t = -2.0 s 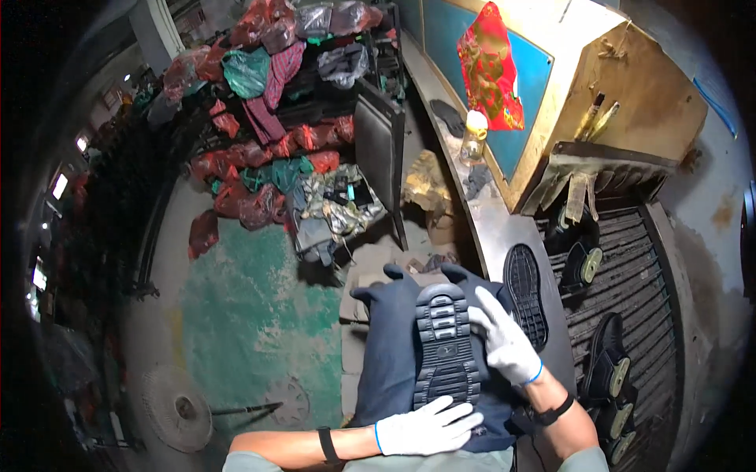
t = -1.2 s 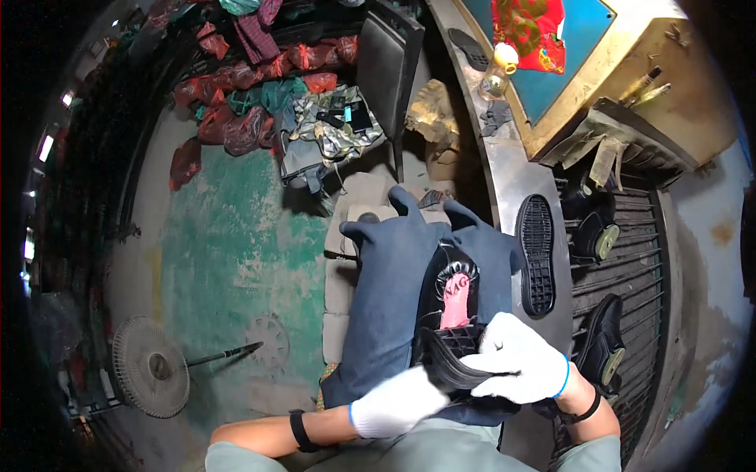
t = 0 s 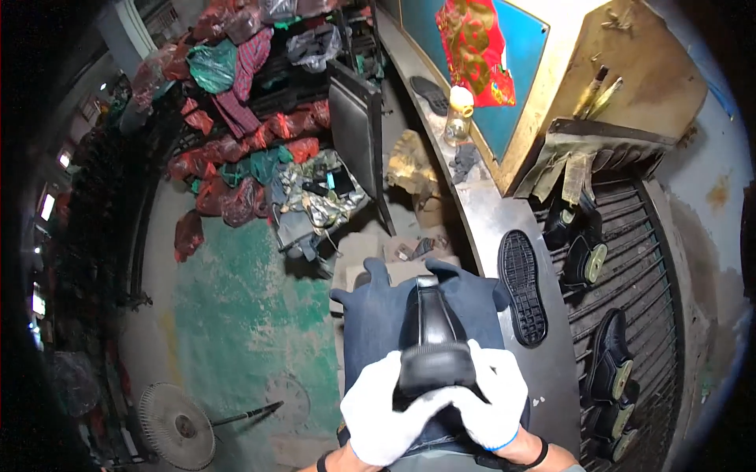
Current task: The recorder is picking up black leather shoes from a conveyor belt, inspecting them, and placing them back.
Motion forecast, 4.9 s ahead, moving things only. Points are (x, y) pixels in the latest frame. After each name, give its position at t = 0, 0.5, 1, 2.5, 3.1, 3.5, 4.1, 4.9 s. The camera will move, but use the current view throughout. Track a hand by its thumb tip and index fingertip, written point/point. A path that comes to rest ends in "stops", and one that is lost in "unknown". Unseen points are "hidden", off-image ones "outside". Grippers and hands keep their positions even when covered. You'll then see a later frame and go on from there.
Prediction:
black leather shoe: (435, 342) (446, 376) (470, 379) (462, 402) (607, 324) (610, 339) stops
black leather shoe: (585, 260) (585, 260) (585, 260) (585, 260) (585, 260) (586, 287) (559, 340) (455, 392)
black rubber sole: (522, 288) (522, 288) (522, 288) (522, 288) (516, 277) (429, 361) (439, 373) (423, 343)
left hand: (445, 394)/(402, 350) (468, 427)/(414, 365) (421, 336)/(408, 313) (438, 331)/(448, 336) (541, 334)/(540, 331) (439, 442)/(474, 416) (437, 335)/(444, 294) (408, 339)/(450, 283)
right hand: (448, 391)/(473, 346) (518, 375)/(484, 356) (515, 377)/(490, 372) (477, 453)/(472, 380) (607, 337)/(626, 319) (580, 283)/(587, 274) (567, 366)/(551, 339) (457, 444)/(496, 370)

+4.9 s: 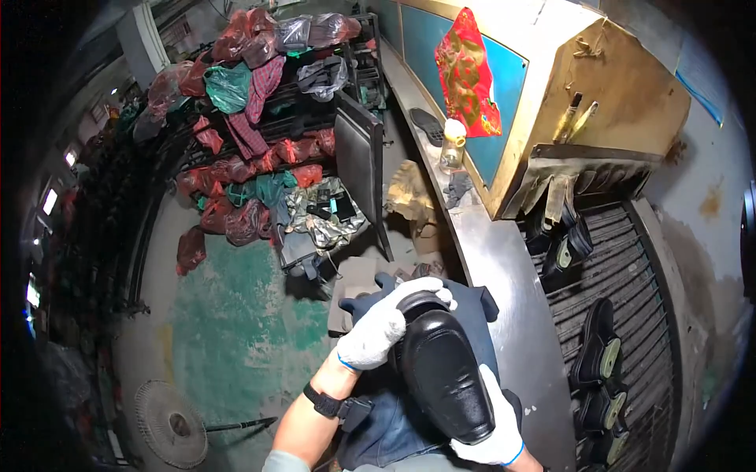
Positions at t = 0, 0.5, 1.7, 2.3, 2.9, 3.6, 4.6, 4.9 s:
black leather shoe: (445, 375) (441, 368) (426, 358) (419, 350) (427, 338) (415, 364) (408, 379) (410, 387)
black rubber sole: (417, 342) (415, 340) (438, 380) (430, 392) (429, 352) (395, 359) (388, 347) (380, 352)
left hand: (403, 324)/(440, 285) (405, 327)/(442, 285) (433, 441)/(460, 426) (419, 415)/(428, 383) (413, 349)/(397, 333) (433, 409)/(384, 357) (404, 388)/(390, 328) (392, 369)/(380, 327)
right hand: (450, 442)/(485, 369) (445, 440)/(474, 367) (451, 369)/(437, 350) (452, 428)/(432, 396) (446, 364)/(458, 335) (477, 397)/(458, 358) (404, 438)/(420, 344) (424, 451)/(437, 380)

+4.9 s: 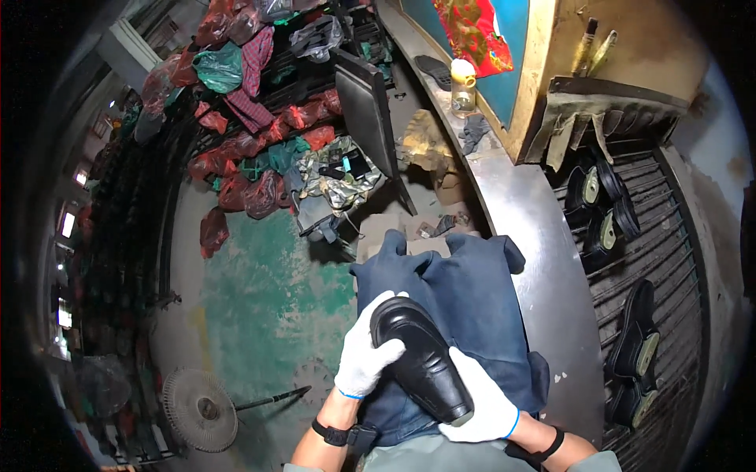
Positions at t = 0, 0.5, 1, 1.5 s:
black leather shoe: (423, 363) (459, 371) (422, 371) (429, 370)
black rubber sole: (390, 324) (420, 378) (441, 341) (447, 337)
left hand: (400, 345)/(391, 295) (428, 301)/(443, 288) (397, 334)/(412, 301) (416, 329)/(424, 299)
right hand: (440, 431)/(455, 353) (473, 423)/(473, 341) (431, 361)/(452, 310) (449, 326)/(448, 298)

